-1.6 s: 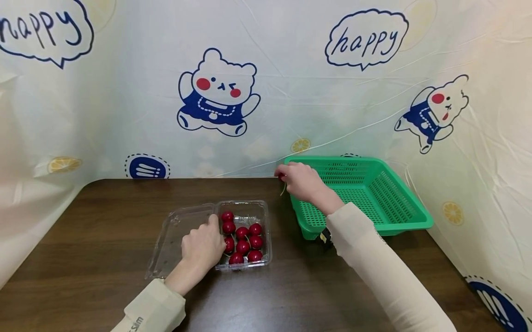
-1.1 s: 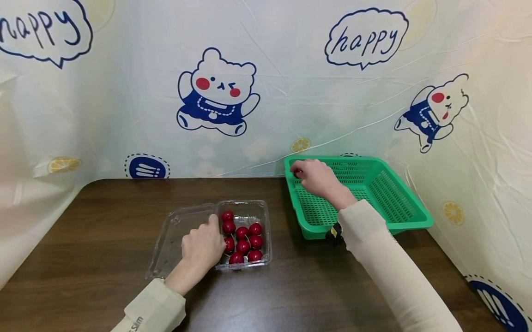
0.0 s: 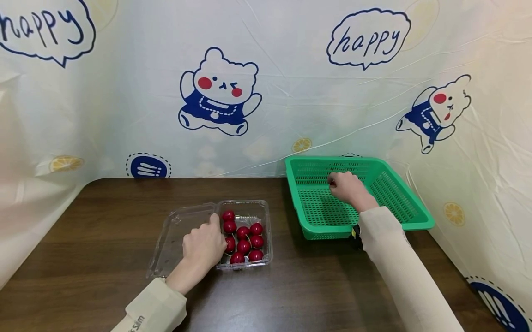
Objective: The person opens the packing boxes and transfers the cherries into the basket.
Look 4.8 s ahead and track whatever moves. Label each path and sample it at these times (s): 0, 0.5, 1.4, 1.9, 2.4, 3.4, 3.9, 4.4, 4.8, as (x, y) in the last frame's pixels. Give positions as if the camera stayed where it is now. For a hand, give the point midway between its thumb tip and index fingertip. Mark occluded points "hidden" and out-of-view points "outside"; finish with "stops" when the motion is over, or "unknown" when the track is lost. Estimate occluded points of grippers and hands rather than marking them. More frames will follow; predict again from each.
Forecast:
red cherry: (332, 184) (337, 189) (338, 200) (341, 208) stops
right hand: (322, 184) (329, 193) (329, 198) (330, 194) (328, 189) (297, 176) (278, 176) (253, 192) (239, 205)

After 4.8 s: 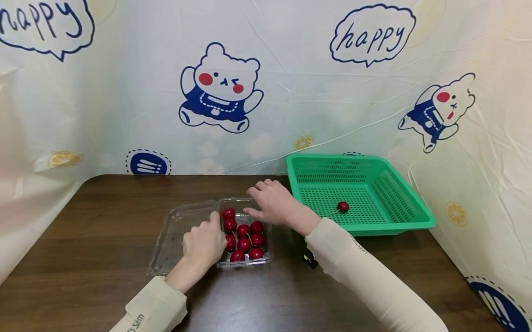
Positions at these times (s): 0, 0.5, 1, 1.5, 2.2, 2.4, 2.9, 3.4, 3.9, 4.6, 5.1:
red cherry: (243, 231) (243, 231) (243, 231) hidden hidden hidden hidden (238, 232) (243, 219) (253, 201) (268, 187)
right hand: (239, 203) (232, 219) (233, 231) (232, 234) (230, 237) (230, 238) (231, 238) (229, 233) (232, 221) (242, 205) (257, 191)

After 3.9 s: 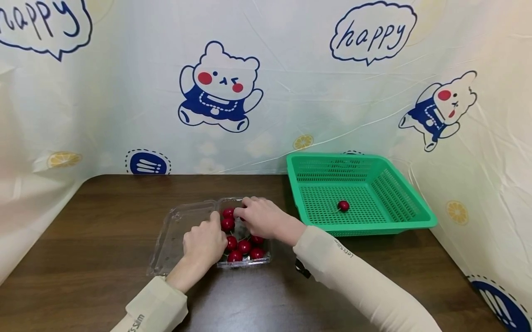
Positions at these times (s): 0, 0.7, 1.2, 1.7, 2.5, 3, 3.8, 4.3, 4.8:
red cherry: (243, 219) (253, 201) (268, 187) (285, 177) (310, 178) (323, 184) (348, 190) (353, 194) (354, 196)
right hand: (232, 221) (241, 205) (257, 191) (271, 181) (297, 181) (311, 186) (337, 193) (343, 196) (342, 198)

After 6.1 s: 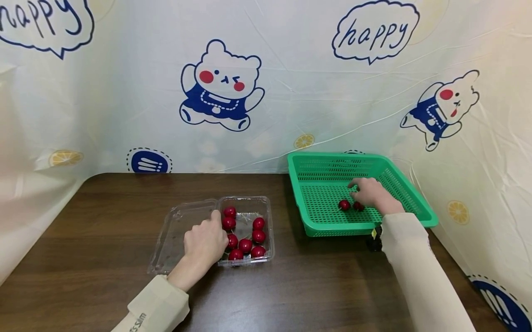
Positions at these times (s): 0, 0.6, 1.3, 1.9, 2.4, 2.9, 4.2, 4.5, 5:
right hand: (341, 192) (330, 180) (306, 164) (275, 170) (253, 192) (244, 208) (244, 229) stops

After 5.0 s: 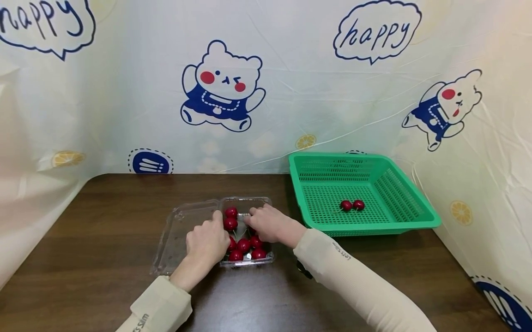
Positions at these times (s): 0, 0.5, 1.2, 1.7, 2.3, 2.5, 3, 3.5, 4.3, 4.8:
red cherry: hidden hidden (254, 228) (254, 223) (259, 208) (261, 204) (272, 193) (284, 185) (307, 177) (321, 184)
right hand: (245, 232) (245, 231) (244, 229) (245, 227) (248, 211) (250, 208) (260, 197) (271, 189) (295, 180) (310, 184)

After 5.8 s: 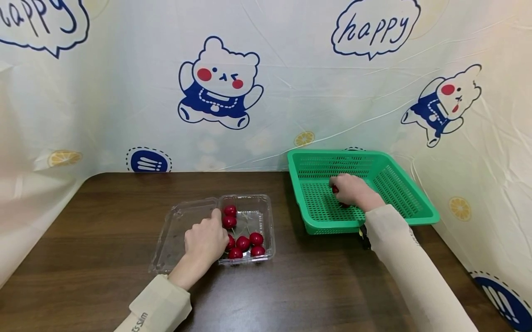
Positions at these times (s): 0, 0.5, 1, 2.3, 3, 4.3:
right hand: (326, 190) (326, 195) (324, 196) (323, 192) (316, 182) (285, 172)

